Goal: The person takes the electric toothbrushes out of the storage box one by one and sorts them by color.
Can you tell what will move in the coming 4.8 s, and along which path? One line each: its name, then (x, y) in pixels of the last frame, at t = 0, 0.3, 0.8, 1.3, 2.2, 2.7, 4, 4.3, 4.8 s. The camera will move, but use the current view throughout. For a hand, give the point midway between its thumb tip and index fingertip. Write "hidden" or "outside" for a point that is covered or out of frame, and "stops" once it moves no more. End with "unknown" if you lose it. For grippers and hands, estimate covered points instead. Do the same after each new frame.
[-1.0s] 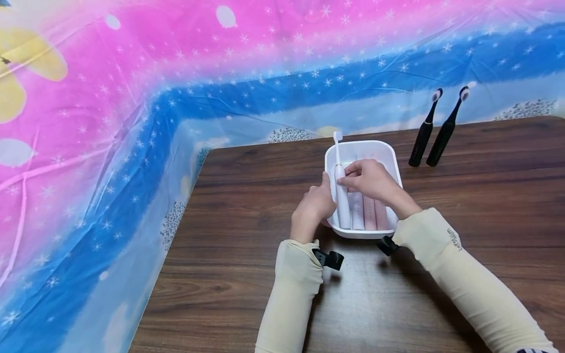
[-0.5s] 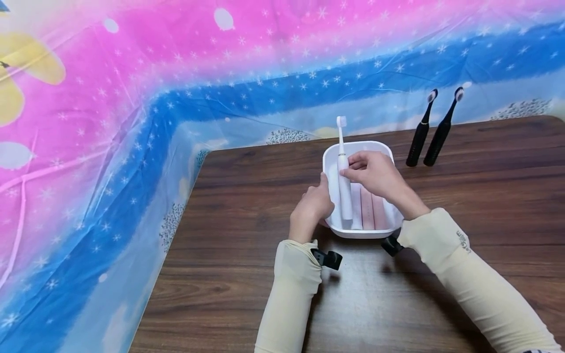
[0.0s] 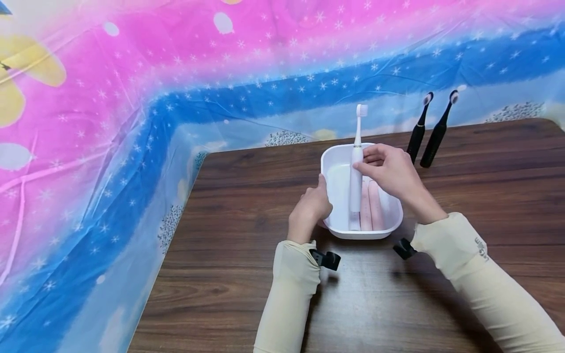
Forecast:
white electric toothbrush: (357, 167) (367, 162) (394, 143) (414, 136) (421, 151) (416, 161) stops
right hand: (349, 162) (359, 157) (383, 142) (404, 136) (410, 151) (407, 158) (410, 164) (413, 168) (411, 177)

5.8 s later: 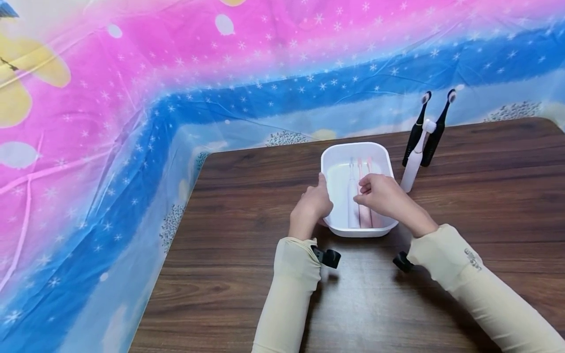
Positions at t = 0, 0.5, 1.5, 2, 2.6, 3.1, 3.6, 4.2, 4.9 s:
white electric toothbrush: (352, 193) (348, 193) (335, 190) (335, 189) (340, 183) (361, 169) (401, 162) (451, 149) (454, 147)
right hand: (348, 192) (337, 197) (328, 191) (328, 193) (334, 182) (354, 174) (390, 171) (436, 159) (440, 155)

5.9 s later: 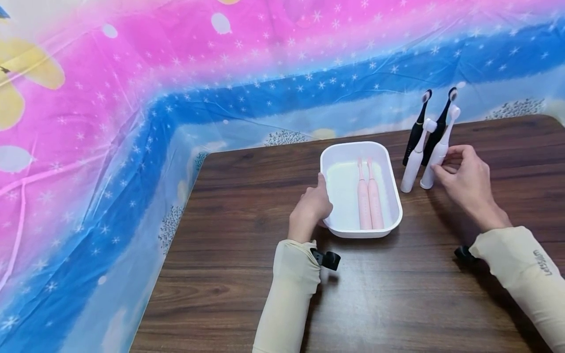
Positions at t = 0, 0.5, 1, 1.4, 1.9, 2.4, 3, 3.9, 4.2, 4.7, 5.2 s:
pink electric toothbrush: (363, 193) (363, 193) (363, 193) (363, 193) (363, 193) (363, 193) (356, 191) (335, 192) (334, 190) (334, 187) (345, 180)
right hand: (428, 160) (428, 162) (434, 165) (441, 169) (412, 176) (366, 186) (350, 196) (332, 196) (328, 198) (327, 195) (338, 184)

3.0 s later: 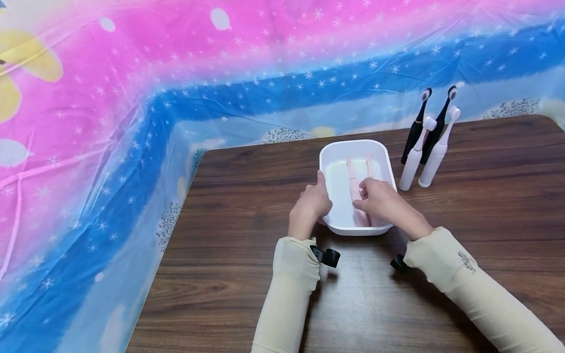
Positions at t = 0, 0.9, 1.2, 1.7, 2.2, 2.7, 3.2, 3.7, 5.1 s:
pink electric toothbrush: (355, 190) (334, 191) (333, 189) (334, 186) (345, 179) (352, 172) (364, 169) (393, 167) (474, 155)
right hand: (349, 195) (331, 194) (328, 196) (326, 193) (338, 183) (345, 180) (355, 179) (381, 178) (457, 162)

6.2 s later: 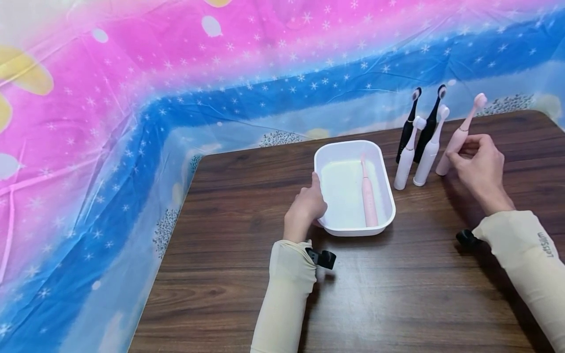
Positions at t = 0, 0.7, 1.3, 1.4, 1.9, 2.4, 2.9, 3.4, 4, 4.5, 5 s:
pink electric toothbrush: (367, 190) (367, 190) (367, 190) (367, 190) (367, 190) (367, 190) (367, 190) (367, 190) (367, 190) (367, 190) (351, 197)
right hand: (443, 147) (444, 147) (444, 151) (444, 151) (448, 152) (445, 153) (426, 159) (398, 167) (370, 176) (356, 181) (351, 197)

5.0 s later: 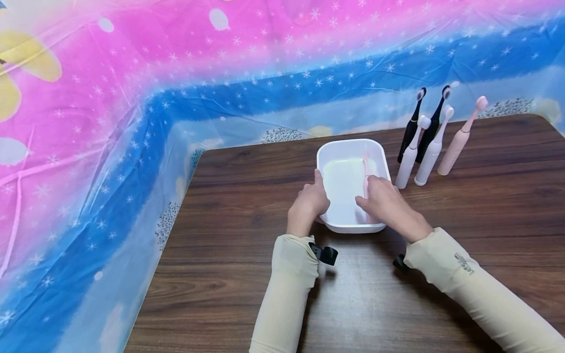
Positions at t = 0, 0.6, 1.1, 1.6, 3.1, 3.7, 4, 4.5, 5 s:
pink electric toothbrush: (366, 186) (361, 188) (354, 189) (339, 193) (337, 187) (350, 177) (359, 173) (402, 161) (467, 144)
right hand: (354, 195) (353, 194) (347, 196) (336, 196) (331, 191) (344, 186) (352, 187) (390, 183) (445, 165)

